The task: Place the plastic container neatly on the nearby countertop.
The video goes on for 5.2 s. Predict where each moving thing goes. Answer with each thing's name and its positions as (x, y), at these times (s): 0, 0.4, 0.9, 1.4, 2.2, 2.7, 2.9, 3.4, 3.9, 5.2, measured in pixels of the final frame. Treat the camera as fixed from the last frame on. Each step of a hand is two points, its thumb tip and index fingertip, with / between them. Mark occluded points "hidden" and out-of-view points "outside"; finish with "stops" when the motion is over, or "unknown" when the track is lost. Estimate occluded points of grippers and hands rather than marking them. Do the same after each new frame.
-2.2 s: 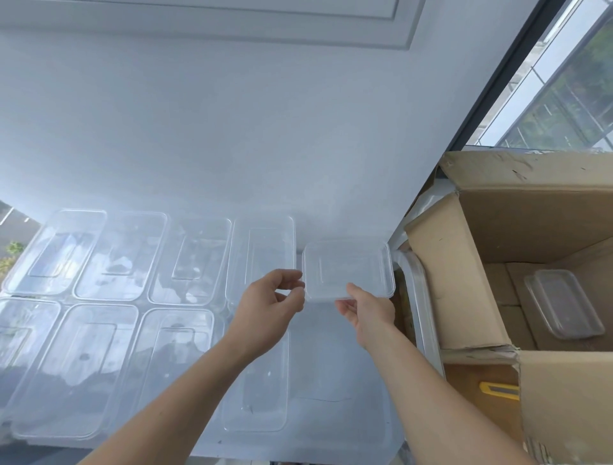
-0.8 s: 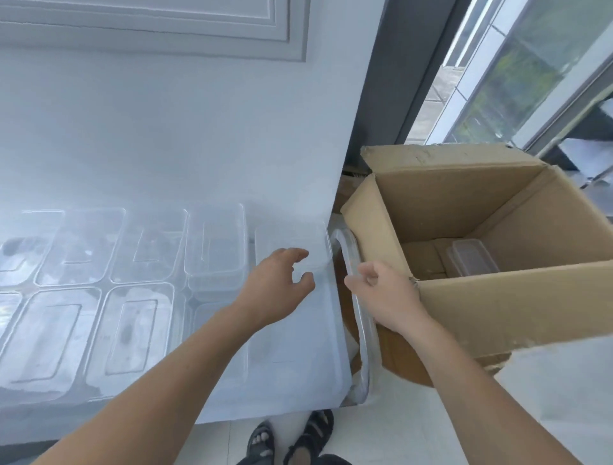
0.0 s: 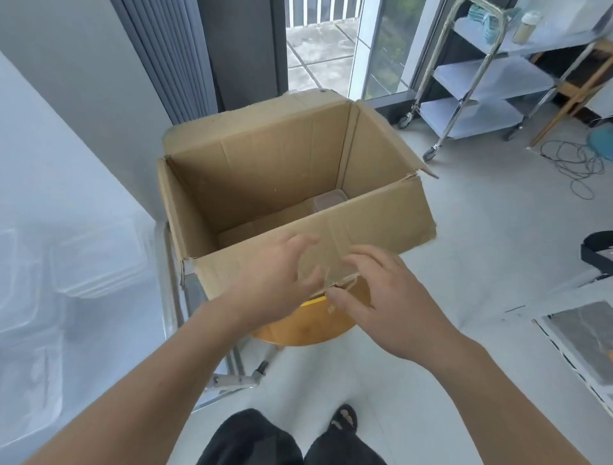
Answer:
clear plastic container: (329, 200) (329, 200) (329, 200) (338, 212) (296, 197) (274, 197) (274, 197) (248, 173) (96, 260) outside
clear plastic container: hidden hidden hidden hidden (332, 186) (338, 226) (335, 235) (292, 193) (180, 183) (90, 237)
left hand: (323, 263)/(320, 231) (315, 210)/(309, 189) (287, 182)/(278, 170) (299, 184)/(288, 182) (291, 188)/(282, 194) (267, 186)/(258, 191) (269, 184)/(259, 189) (234, 167)/(226, 163) (86, 267)/(53, 267) outside
right hand: (330, 285)/(338, 255) (339, 220)/(345, 202) (309, 178)/(313, 166) (324, 202)/(325, 189) (286, 182)/(287, 175) (333, 218)/(328, 205) (328, 225)/(329, 214) (292, 182)/(286, 172) (188, 158)/(178, 140) (103, 237)/(134, 237)

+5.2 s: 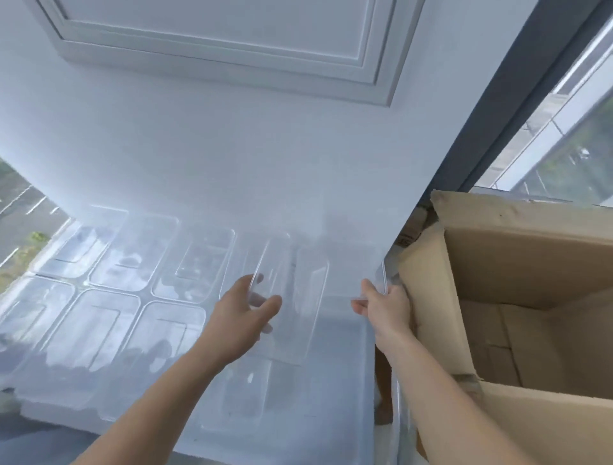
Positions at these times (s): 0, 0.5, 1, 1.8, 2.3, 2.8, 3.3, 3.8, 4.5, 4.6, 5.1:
clear plastic container: (287, 301) (277, 307) (298, 317) (331, 364) (344, 298) (337, 274) (338, 280) stops
clear plastic container: (345, 271) (337, 284) (338, 284) (340, 288) hidden hidden hidden hidden hidden hidden hidden
left hand: (277, 294)/(265, 272) (265, 302)/(258, 277) (284, 312)/(271, 293) (321, 372)/(315, 343) (299, 307)/(286, 278) (310, 292)/(308, 268) (311, 310)/(321, 253) (303, 297)/(322, 252) (314, 307)/(317, 253) (313, 305)/(315, 256) (315, 323)/(310, 273)
right hand: (362, 282)/(373, 287) (360, 295)/(365, 310) (365, 291)/(385, 303) (360, 335)/(364, 322) (382, 305)/(385, 315) (369, 279)/(374, 292) (362, 281)/(370, 284) (363, 280)/(370, 291) (363, 283)/(376, 287) (361, 287)/(377, 290) (347, 320)/(371, 297)

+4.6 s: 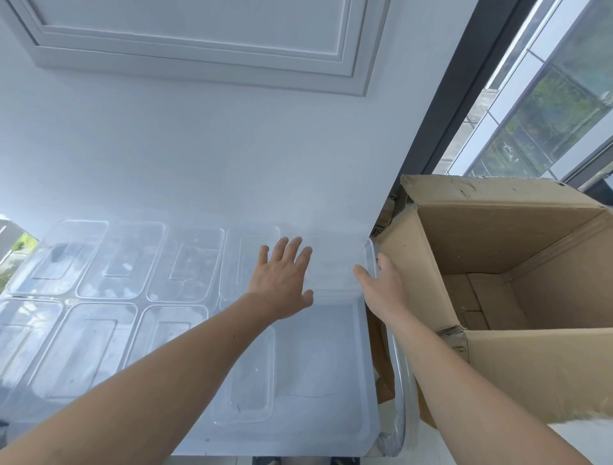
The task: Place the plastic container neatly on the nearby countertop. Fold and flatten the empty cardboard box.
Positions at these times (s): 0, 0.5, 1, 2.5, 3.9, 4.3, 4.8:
large cardboard box with purple stripe: (503, 299) (503, 299) (503, 299) (507, 277) (522, 291) (520, 291) (515, 288)
left hand: (312, 288)/(307, 243) (318, 301)/(306, 258) (467, 354)/(447, 299) (551, 336)/(538, 323) (569, 250)/(550, 195) (564, 245)/(544, 192) (507, 271)/(438, 271)
right hand: (354, 265)/(366, 268) (348, 292)/(364, 272) (505, 359)/(507, 322) (598, 339)/(589, 326) (605, 230)/(606, 197) (601, 232)/(612, 189) (595, 231)/(606, 191)

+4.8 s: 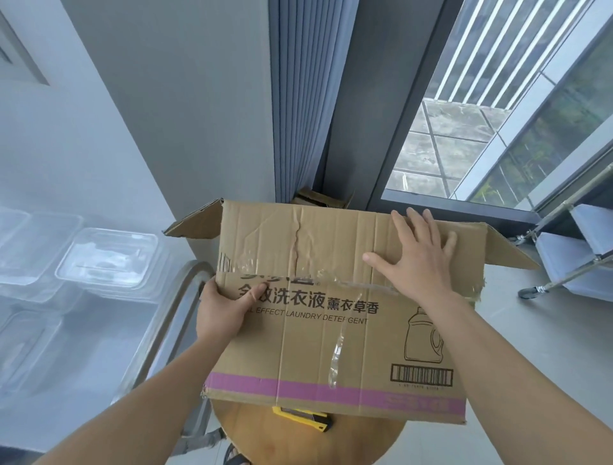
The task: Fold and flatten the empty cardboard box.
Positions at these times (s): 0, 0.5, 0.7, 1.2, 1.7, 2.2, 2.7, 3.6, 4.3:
large cardboard box with purple stripe: (343, 309) (340, 304) (340, 306) (341, 303) (341, 296) (352, 251) (341, 261) (357, 250) (357, 308)
left hand: (265, 284)/(228, 278) (257, 282)/(229, 273) (257, 282)/(230, 271) (258, 279)/(234, 270) (254, 301)/(238, 302) (249, 245)/(253, 233) (243, 242)/(238, 220) (238, 111)/(205, 119) (272, 215)/(242, 212)
right hand: (366, 251)/(396, 210) (407, 271)/(477, 253) (407, 276)/(463, 260) (427, 299)/(492, 298) (430, 314)/(449, 320) (465, 283)/(465, 271) (476, 281)/(472, 256) (542, 141)/(533, 170) (446, 241)/(480, 239)

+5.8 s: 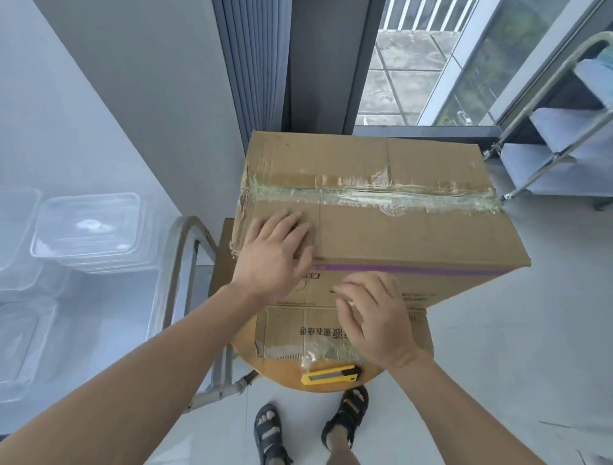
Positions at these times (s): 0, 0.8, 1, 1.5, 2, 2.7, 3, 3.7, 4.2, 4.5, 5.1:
yellow utility knife: (330, 375) (326, 376) (325, 377) (350, 355) (367, 293) (364, 253) (309, 211) (265, 192) (260, 177) (254, 180) (251, 180)
left hand: (308, 247)/(301, 229) (292, 363)/(295, 349) (293, 371)/(294, 352) (287, 346)/(288, 336) (339, 253)/(350, 272) (329, 205)/(346, 222) (289, 176)/(306, 197) (260, 169)/(276, 193) (251, 156)/(246, 172) stops
right hand: (341, 294)/(338, 286) (337, 383)/(334, 368) (342, 387)/(335, 373) (357, 381)/(358, 366) (369, 290)/(350, 296) (370, 260)/(340, 255) (321, 227)/(305, 229) (265, 193)/(256, 198) (265, 184)/(267, 192) (260, 187)/(264, 196) (254, 180)/(263, 195)

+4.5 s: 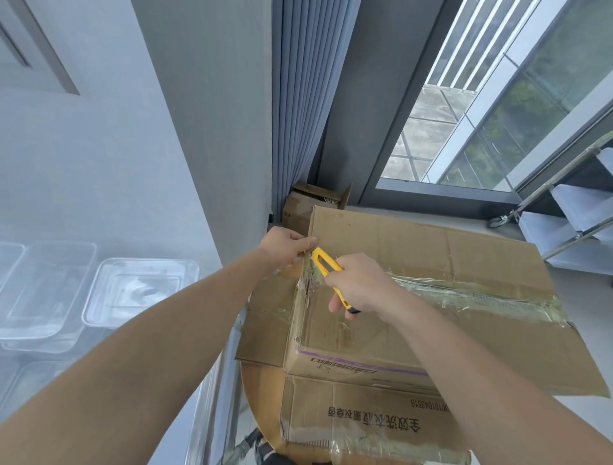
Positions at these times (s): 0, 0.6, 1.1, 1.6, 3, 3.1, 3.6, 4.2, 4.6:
large cardboard box with purple stripe: (426, 321) (426, 321) (426, 321) (426, 321) (431, 318) (433, 316) (446, 324) (432, 313) (432, 313)
yellow utility knife: (334, 278) (334, 279) (332, 282) (325, 287) (375, 292) (383, 293) (392, 280) (351, 265) (355, 263)
left hand: (318, 238)/(309, 255) (315, 237)/(308, 255) (314, 236)/(311, 250) (313, 237)/(310, 252) (319, 248)/(311, 236) (318, 248)/(307, 232) (326, 271)/(303, 250) (313, 274)/(302, 261) (313, 278)/(298, 261)
right hand: (331, 278)/(332, 285) (326, 271)/(331, 284) (333, 278)/(334, 287) (326, 286)/(326, 298) (375, 298)/(377, 309) (386, 299)/(386, 311) (391, 286)/(399, 296) (351, 267)/(361, 277) (355, 266)/(365, 274)

